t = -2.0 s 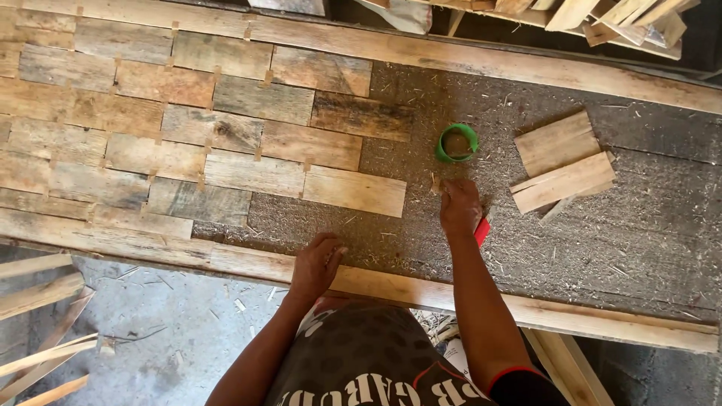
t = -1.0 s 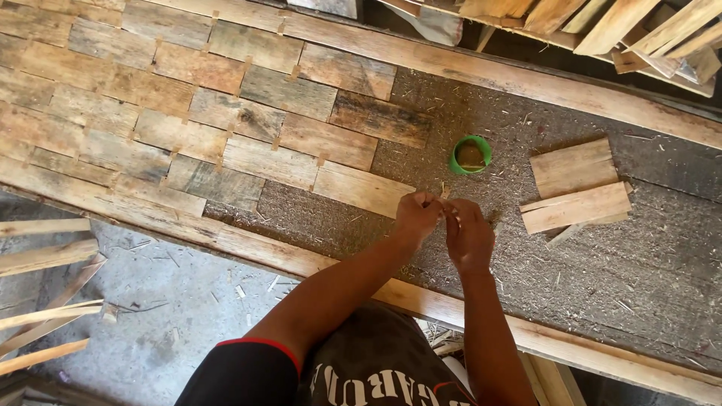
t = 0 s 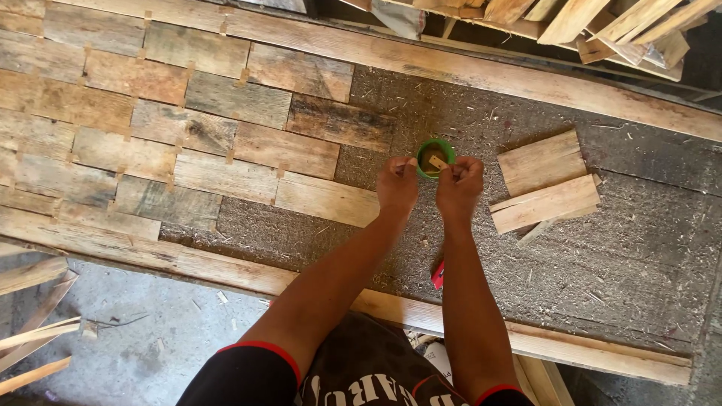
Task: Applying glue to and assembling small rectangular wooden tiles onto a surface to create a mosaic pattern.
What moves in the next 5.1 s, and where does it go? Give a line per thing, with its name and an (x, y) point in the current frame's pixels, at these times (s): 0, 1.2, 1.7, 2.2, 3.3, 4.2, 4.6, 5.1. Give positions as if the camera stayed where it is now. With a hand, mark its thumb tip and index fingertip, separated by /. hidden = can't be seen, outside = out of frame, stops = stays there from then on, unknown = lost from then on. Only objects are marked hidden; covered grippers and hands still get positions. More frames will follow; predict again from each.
small brown tape strip: (438, 164) (440, 161) (437, 163) (438, 164) (411, 166) (294, 100) (269, 47) (270, 49)
left hand: (415, 160)/(415, 162) (435, 156)/(415, 138) (433, 160)/(432, 164) (432, 165)/(426, 168) (409, 168)/(410, 169) (268, 135)/(266, 131) (265, 103)/(254, 79) (266, 88)/(257, 65)
right hand: (445, 165)/(457, 159) (449, 163)/(461, 152) (448, 163)/(458, 152) (459, 162)/(462, 153) (438, 158)/(443, 162) (306, 95)/(311, 95) (279, 49)/(280, 48) (281, 48)/(282, 49)

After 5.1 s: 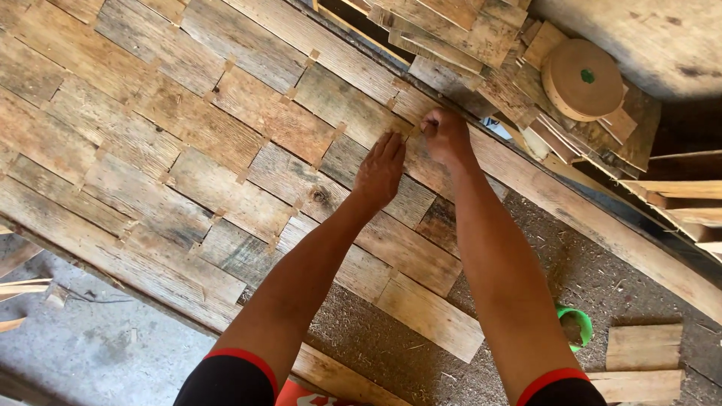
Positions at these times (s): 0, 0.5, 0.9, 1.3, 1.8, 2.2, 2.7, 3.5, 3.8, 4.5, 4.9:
left hand: (399, 167)/(401, 140) (414, 166)/(409, 134) (410, 168)/(410, 128) (412, 166)/(411, 127) (411, 165)/(409, 126) (409, 165)/(409, 124) (398, 157)/(406, 123) (305, 350)/(272, 334) (261, 329)/(268, 332) (263, 349)/(261, 346) (279, 374)/(267, 369)
right hand: (425, 124)/(424, 124) (420, 121)/(422, 123) (421, 124)/(422, 120) (418, 121)/(422, 120) (415, 117)/(430, 119) (410, 121)/(432, 118) (414, 126)/(432, 115) (451, 176)/(454, 167) (414, 328)/(414, 326) (496, 369)/(497, 358) (501, 369)/(501, 354)

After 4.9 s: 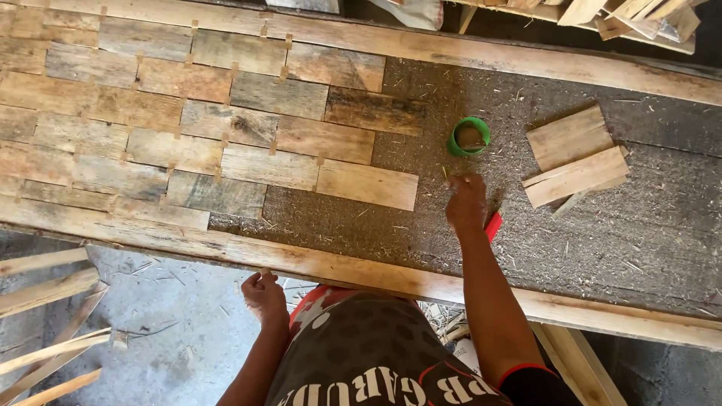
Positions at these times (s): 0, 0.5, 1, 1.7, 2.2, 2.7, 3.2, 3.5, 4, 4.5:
small brown tape strip: (448, 180) (454, 184) (463, 184) (475, 183) (471, 190) (479, 182) (476, 177) (467, 173) (465, 141) (459, 125)
left hand: (265, 269)/(260, 274) (327, 234)/(319, 226) (388, 230)/(384, 222) (443, 217)/(433, 202) (470, 189)/(467, 188) (470, 171)/(477, 176) (473, 164)/(472, 174) (465, 171)/(464, 154) (459, 141)/(464, 119) (458, 124)/(426, 116)
right hand: (459, 198)/(448, 183) (464, 187)/(467, 183) (460, 191)/(468, 177) (475, 181)/(479, 176) (483, 195)/(477, 190) (486, 186)/(491, 182) (485, 179)/(484, 174) (486, 177)/(486, 167) (469, 144)/(487, 139) (461, 125)/(481, 126)

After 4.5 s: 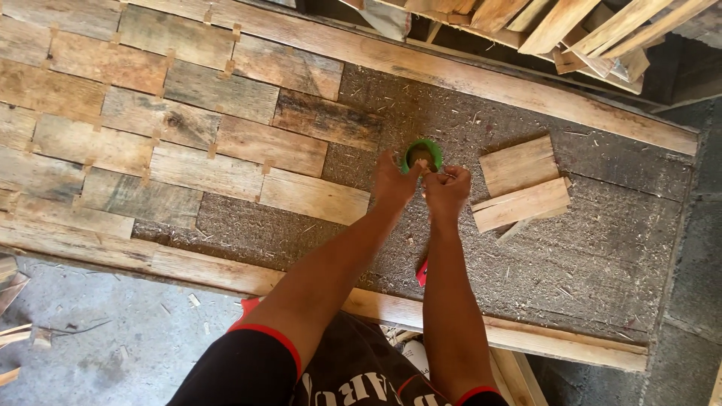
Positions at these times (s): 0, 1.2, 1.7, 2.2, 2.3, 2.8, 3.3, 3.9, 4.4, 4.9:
small brown tape strip: (423, 165) (423, 173) (418, 172) (388, 178) (366, 181) (266, 179) (221, 127) (222, 128) (215, 125) (214, 123)
left hand: (423, 163)/(390, 150) (417, 171)/(404, 152) (415, 169)/(402, 152) (384, 177)/(373, 164) (364, 179)/(353, 166) (269, 181)/(260, 173) (233, 168)/(218, 158) (247, 167)/(228, 146) (248, 162)/(222, 134) (249, 160)/(223, 133)
right hand: (425, 166)/(446, 167) (443, 173)/(457, 162) (428, 167)/(442, 166) (395, 177)/(398, 175) (376, 179)/(377, 181) (273, 171)/(279, 173) (226, 124)/(234, 123) (230, 122)/(236, 123) (228, 124)/(236, 124) (226, 117)/(238, 113)

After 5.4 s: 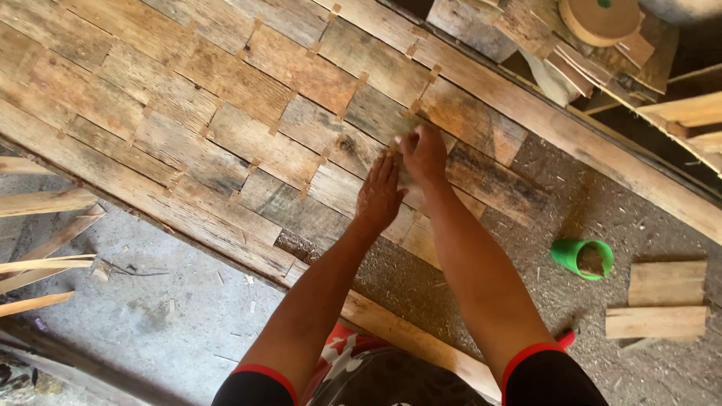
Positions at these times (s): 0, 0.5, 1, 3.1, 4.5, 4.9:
small brown tape strip: (395, 145) (407, 175) stops
red utility knife: (565, 339) (565, 339) (565, 339) (565, 339) (542, 336) (534, 342)
left hand: (406, 192)/(395, 159) (377, 215)/(361, 195) (296, 404)/(290, 387) outside (354, 349)/(352, 350) (318, 358)/(316, 350)
right hand: (399, 136)/(415, 134) (448, 288)/(453, 282) outside/(456, 405) outside (518, 361)/(535, 367) (515, 367)/(527, 370)

